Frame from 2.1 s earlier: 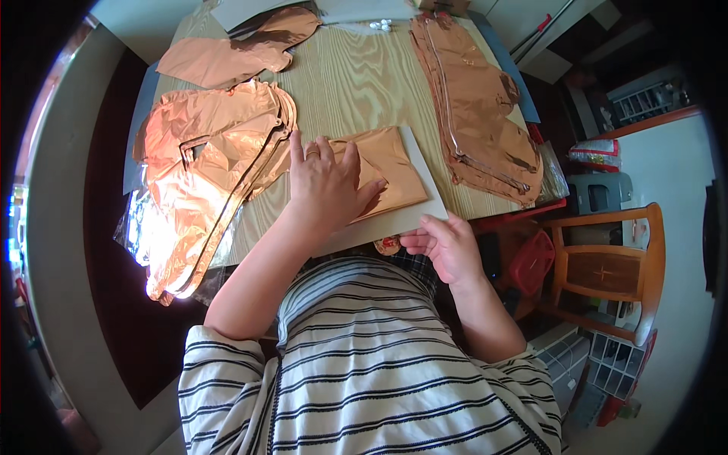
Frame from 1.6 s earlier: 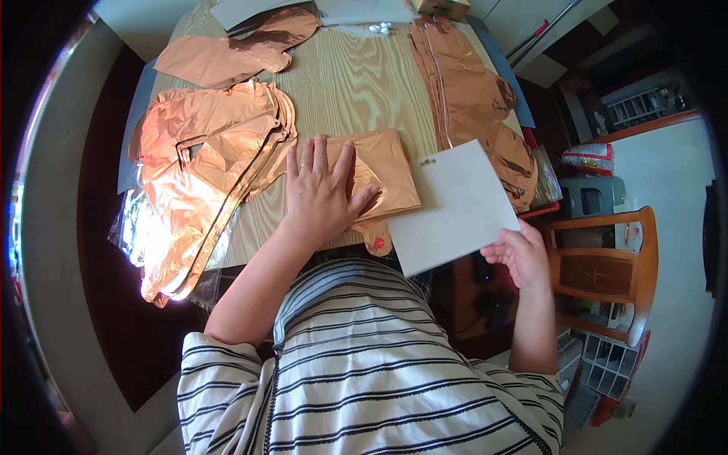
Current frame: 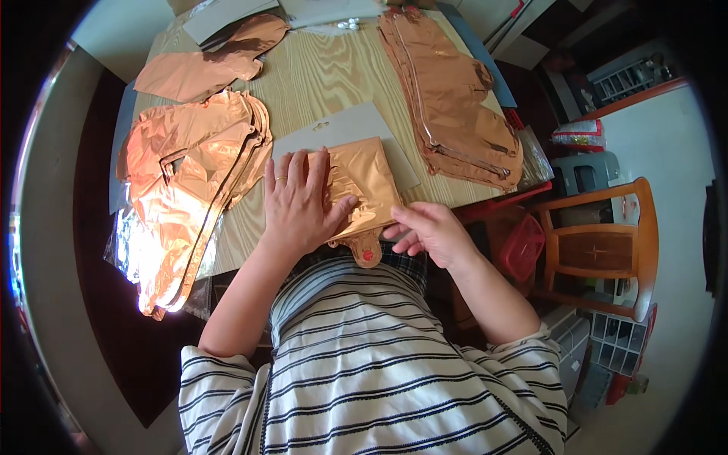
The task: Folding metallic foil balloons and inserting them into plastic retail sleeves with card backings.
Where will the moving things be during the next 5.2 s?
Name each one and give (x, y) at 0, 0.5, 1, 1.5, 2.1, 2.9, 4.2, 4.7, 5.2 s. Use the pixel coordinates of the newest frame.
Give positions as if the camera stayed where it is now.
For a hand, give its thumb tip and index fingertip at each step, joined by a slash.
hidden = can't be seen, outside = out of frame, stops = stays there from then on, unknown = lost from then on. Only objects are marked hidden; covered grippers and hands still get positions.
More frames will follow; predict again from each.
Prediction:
folded rose-gold foil balloon: (349, 191) (352, 193) (355, 182) (346, 165) (334, 165) (350, 160) (350, 172) (357, 175) (357, 176)
grey backing card: (345, 163) (345, 163) (345, 163) (345, 163) (345, 163) (342, 146) (345, 159) (352, 160) (349, 166)
left hand: (353, 199)/(321, 150) (365, 147)/(354, 144) (368, 126)/(363, 126) (352, 114)/(335, 103) (327, 103)/(314, 104) (298, 137)/(283, 116) (356, 194)/(347, 140) (343, 196)/(333, 139) (318, 195)/(314, 141)
right hand: (396, 207)/(390, 223) (399, 206)/(392, 200) (402, 188)/(402, 170) (390, 173)/(395, 150) (339, 141)/(341, 105) (360, 151)/(374, 112) (363, 160)/(376, 122) (364, 169)/(374, 127) (370, 166)/(374, 127)

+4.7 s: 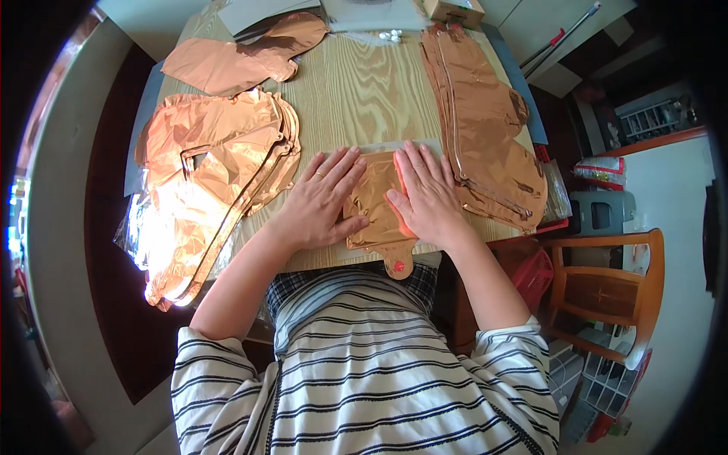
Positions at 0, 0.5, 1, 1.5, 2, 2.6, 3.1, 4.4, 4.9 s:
folded rose-gold foil balloon: (381, 198) (381, 200) (388, 203) (390, 230) (385, 228) (387, 221) (385, 220) (374, 215) (372, 215)
grey backing card: (380, 191) (378, 197) (382, 209) stops
left hand: (364, 217)/(362, 158) (339, 214)/(343, 158) (366, 173)/(367, 144) (391, 194)/(393, 169) (402, 180)/(397, 165) (376, 177)/(369, 161) (371, 176)/(355, 159) (342, 191)/(336, 173) (353, 230)/(348, 178)
right hand: (389, 192)/(404, 149) (395, 191)/(404, 150) (452, 186)/(453, 178) (434, 252)/(428, 259) (433, 241)/(432, 238) (437, 233)/(439, 230) (428, 227)/(438, 203) (372, 207)/(392, 160) (372, 207)/(392, 160)

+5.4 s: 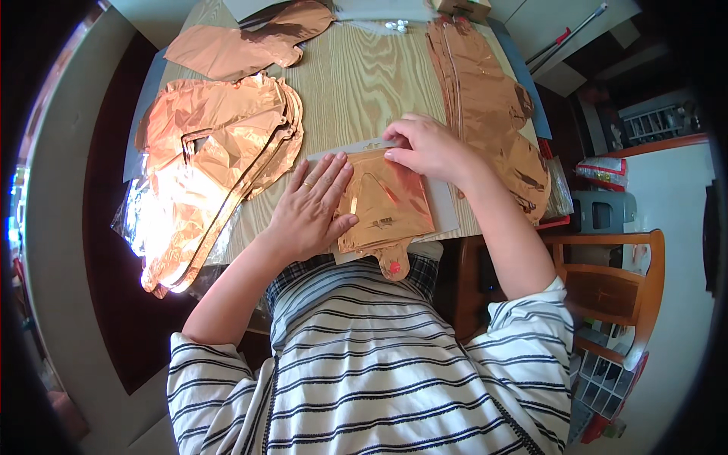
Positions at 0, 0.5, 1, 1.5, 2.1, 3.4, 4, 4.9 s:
folded rose-gold foil balloon: (379, 199) (379, 202) (385, 204) (387, 197) (387, 205) (376, 189) (377, 193) (379, 182)
small white ribbon roll: (402, 28) (402, 28) (402, 28) (402, 28) (402, 28) (402, 28) (425, 62) (418, 233)
small white ribbon roll: (403, 23) (403, 23) (403, 23) (403, 23) (403, 23) (403, 23) (426, 54) (428, 58)
right hand: (389, 157)/(391, 141) (375, 159)/(379, 157) (390, 158)/(393, 156) (397, 151)/(399, 146) (391, 149)/(392, 140) (410, 50)/(406, 51) (432, 63)/(432, 66) (438, 227)/(430, 217)

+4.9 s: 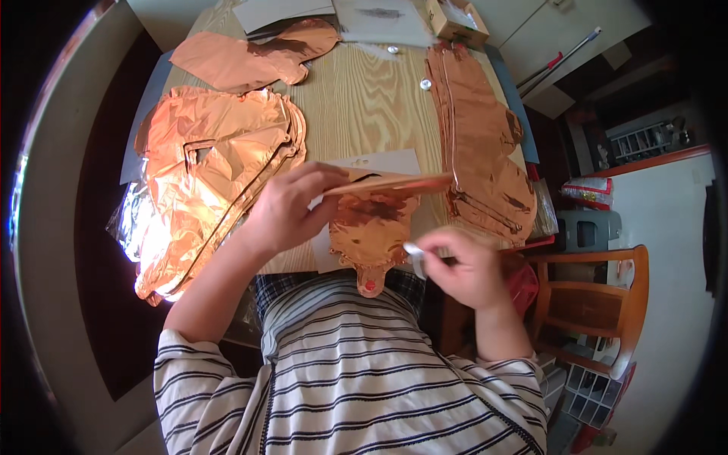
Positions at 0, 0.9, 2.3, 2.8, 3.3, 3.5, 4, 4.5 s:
folded rose-gold foil balloon: (378, 202) (382, 200) (388, 204) (376, 212) (367, 206) (365, 206) (362, 202) (356, 205)
left hand: (329, 198)/(342, 183) (347, 209)/(357, 196) (405, 167)/(391, 150) (399, 158)/(385, 153) (350, 176)/(337, 167) (348, 172)/(337, 160) (346, 171)/(331, 154) (323, 172)/(310, 157)
right hand: (431, 246)/(425, 237) (389, 195)/(401, 184) (429, 218)/(425, 227) (420, 224)/(420, 234) (408, 222)/(410, 232) (406, 223)/(415, 224) (381, 187)/(380, 150) (360, 201)/(373, 155)

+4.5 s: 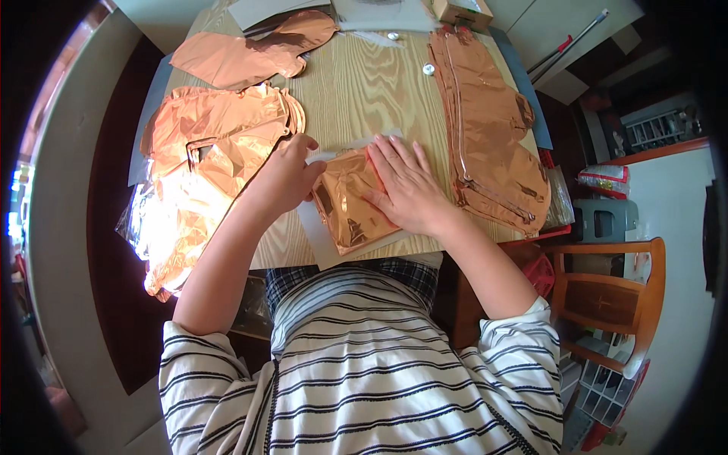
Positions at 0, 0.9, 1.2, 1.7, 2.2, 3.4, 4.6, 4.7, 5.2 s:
folded rose-gold foil balloon: (361, 196) (356, 200) (356, 200) (357, 199) (372, 219) (376, 218) (374, 218) (376, 218) (380, 220)
grey backing card: (358, 199) (357, 202) (356, 202) (358, 200) (371, 218) stops
left hand: (324, 164)/(311, 149) (350, 225)/(329, 167) (323, 213)/(305, 156) (361, 221)/(335, 165) (368, 244)/(348, 184) (365, 244)/(347, 185) (376, 238)/(355, 179) (376, 239)/(356, 178) (381, 244)/(359, 179)
right hand: (364, 192)/(376, 144) (364, 199)/(379, 149) (368, 199)/(381, 149) (368, 198)/(382, 149) (396, 211)/(407, 165) (427, 237)/(438, 241) (420, 242)/(420, 250) (420, 239)/(419, 246) (420, 221)/(418, 234)

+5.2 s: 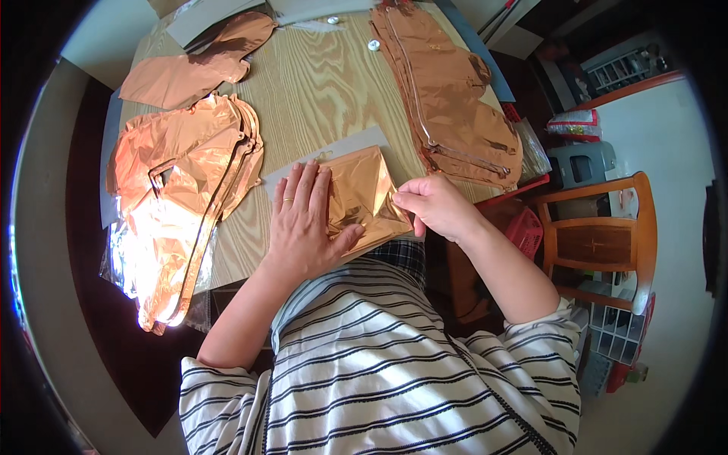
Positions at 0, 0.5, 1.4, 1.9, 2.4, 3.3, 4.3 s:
grey backing card: (344, 198) (347, 200) (351, 214) (349, 208) (346, 194) (348, 188) (348, 188)
left hand: (358, 227)/(323, 167) (356, 192)/(339, 158) (367, 158)/(363, 150) (366, 156)/(353, 144) (372, 184)/(348, 155) (391, 200)/(350, 145) (391, 201)/(348, 145)
right hand: (393, 196)/(394, 210) (394, 186)/(390, 192) (401, 203)/(398, 190) (403, 200)/(405, 184) (400, 181)/(398, 173) (399, 180)/(391, 168) (396, 155)/(396, 116)

